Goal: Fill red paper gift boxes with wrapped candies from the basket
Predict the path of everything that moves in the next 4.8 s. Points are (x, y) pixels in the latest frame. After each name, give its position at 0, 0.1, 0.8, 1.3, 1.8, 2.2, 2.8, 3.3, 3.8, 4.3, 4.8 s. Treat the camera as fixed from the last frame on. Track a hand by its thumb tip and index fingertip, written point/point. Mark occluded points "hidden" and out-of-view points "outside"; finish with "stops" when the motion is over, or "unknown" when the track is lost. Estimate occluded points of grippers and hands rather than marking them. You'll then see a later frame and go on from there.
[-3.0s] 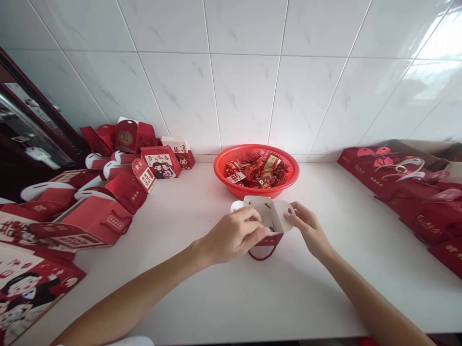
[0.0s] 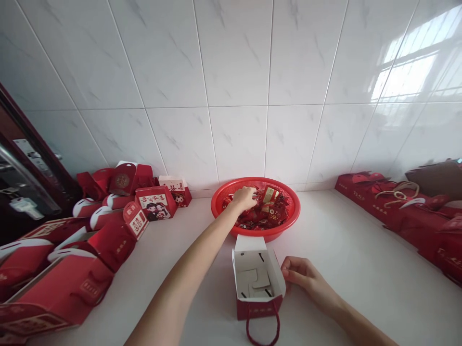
left hand: (255, 204)/(257, 199) (255, 201)/(255, 197) (262, 217)/(259, 218) (265, 227)/(266, 222) (256, 199)/(256, 199) (257, 198)/(262, 195) (269, 228)/(274, 219) (268, 226)/(273, 218) (266, 232)/(268, 224) (253, 213)/(264, 210) (254, 199)/(259, 199)
right hand: (282, 269)/(287, 280) (288, 254)/(290, 265) (277, 199)/(275, 199) (274, 196)/(274, 195) (275, 205)/(269, 202) (274, 216)/(270, 213) (273, 203)/(272, 204) (272, 201)/(272, 202) (267, 208)/(270, 207) (275, 221)/(272, 216) (273, 204)/(272, 198)

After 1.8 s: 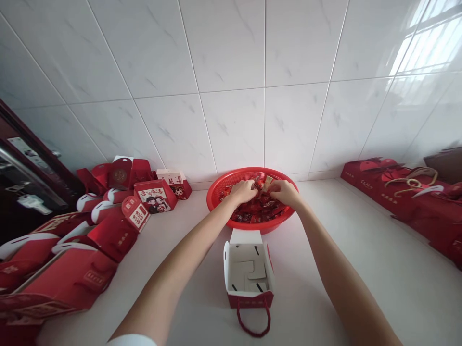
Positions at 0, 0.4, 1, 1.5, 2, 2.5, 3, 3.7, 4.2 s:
bunch of red wrapped candy packets: hidden hidden hidden hidden hidden hidden (261, 188) (264, 189) (268, 182)
left hand: (254, 190)/(254, 190) (255, 188)/(260, 185) (267, 218)/(273, 210) (266, 217)/(271, 209) (263, 223)/(265, 215) (250, 204)/(262, 201) (251, 190)/(257, 190) (269, 181)/(267, 190) (271, 186)/(273, 181)
right hand: (273, 195)/(267, 193) (272, 207)/(268, 204) (272, 193)/(270, 194) (270, 191)/(269, 192) (264, 199)/(267, 198) (273, 212)/(270, 206) (270, 195)/(269, 189) (271, 188)/(271, 184) (271, 178)/(273, 178)

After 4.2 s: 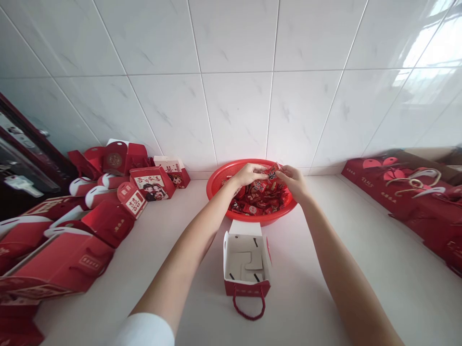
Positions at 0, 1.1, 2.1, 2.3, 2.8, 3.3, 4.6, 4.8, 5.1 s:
bunch of red wrapped candy packets: (270, 174) (268, 175) (280, 169) (280, 169) (277, 171) stops
left hand: (274, 178)/(275, 174) (272, 166)/(273, 169) (269, 213)/(270, 210) (262, 211)/(265, 209) (240, 206)/(246, 198) (255, 218)/(257, 201) (262, 185)/(262, 170) (260, 185)/(258, 172) (252, 181)/(254, 182)

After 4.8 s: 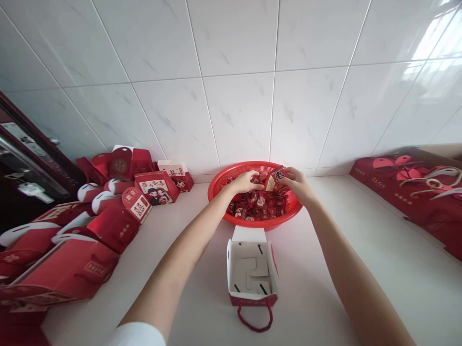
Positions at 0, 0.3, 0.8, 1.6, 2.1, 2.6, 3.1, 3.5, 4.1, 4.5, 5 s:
bunch of red wrapped candy packets: (280, 175) (279, 175) (279, 175) (279, 175) (280, 175) (282, 174) (274, 176) (286, 174) (288, 174) stops
left hand: (264, 188)/(262, 175) (255, 184)/(258, 185) (264, 209)/(271, 201) (257, 203)/(260, 207) (262, 201)/(262, 198) (264, 180)/(269, 177) (268, 182)/(275, 176) (263, 191)/(269, 195) (261, 205)/(266, 201) (260, 204)/(258, 200) (262, 185)/(268, 185)
right hand: (279, 179)/(279, 175) (279, 180)/(279, 175) (280, 180)/(279, 176) (278, 180)/(279, 176) (279, 180)/(279, 176) (278, 177)/(281, 174) (272, 171)/(274, 173) (281, 168)/(284, 170) (287, 168)/(289, 166) stops

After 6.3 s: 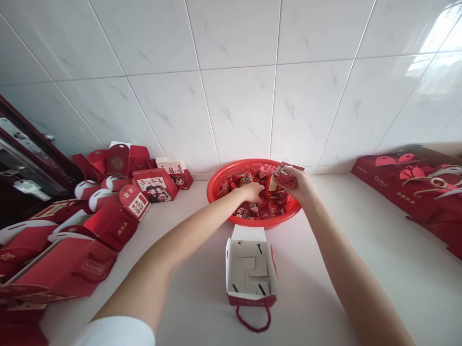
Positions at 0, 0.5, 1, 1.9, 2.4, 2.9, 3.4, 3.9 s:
bunch of red wrapped candy packets: (287, 177) (288, 177) (287, 177) (288, 177) (287, 176) (288, 177) (289, 175) (276, 194)
gold and red foil candy: hidden hidden hidden hidden (264, 181) (261, 198) (253, 174) (248, 181)
left hand: (260, 205)/(262, 199) (258, 204)/(262, 197) (256, 184)/(258, 180) (256, 177)/(263, 179) (250, 180)/(263, 182) (258, 200)/(260, 187) (257, 179)/(255, 177) (243, 184)/(235, 168)
right hand: (281, 168)/(285, 167) (280, 168)/(284, 167) (281, 167)/(285, 168) (281, 168)/(284, 167) (280, 167)/(282, 167) (280, 168)/(282, 167) (282, 165)/(286, 164) (271, 182)/(274, 180)

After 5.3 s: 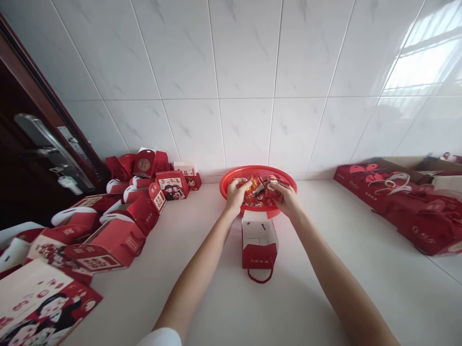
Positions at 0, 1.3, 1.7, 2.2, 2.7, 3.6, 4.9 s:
bunch of red wrapped candy packets: (271, 187) (271, 188) (271, 188) (272, 186) (273, 185) (265, 187) (264, 213)
gold and red foil candy: (252, 185) (250, 189) (251, 194) (249, 193) (247, 191) (244, 190) (233, 201)
left hand: (252, 182)/(248, 183) (255, 187)/(257, 182) (267, 193)/(265, 190) (262, 191)/(262, 187) (259, 188)/(259, 185) (258, 186)/(258, 187) (246, 203)/(244, 208)
right hand: (269, 182)/(271, 181) (269, 181)/(269, 182) (266, 181)/(267, 181) (267, 182)/(268, 180) (266, 182)/(267, 180) (258, 190)/(260, 185) (260, 215)/(261, 208)

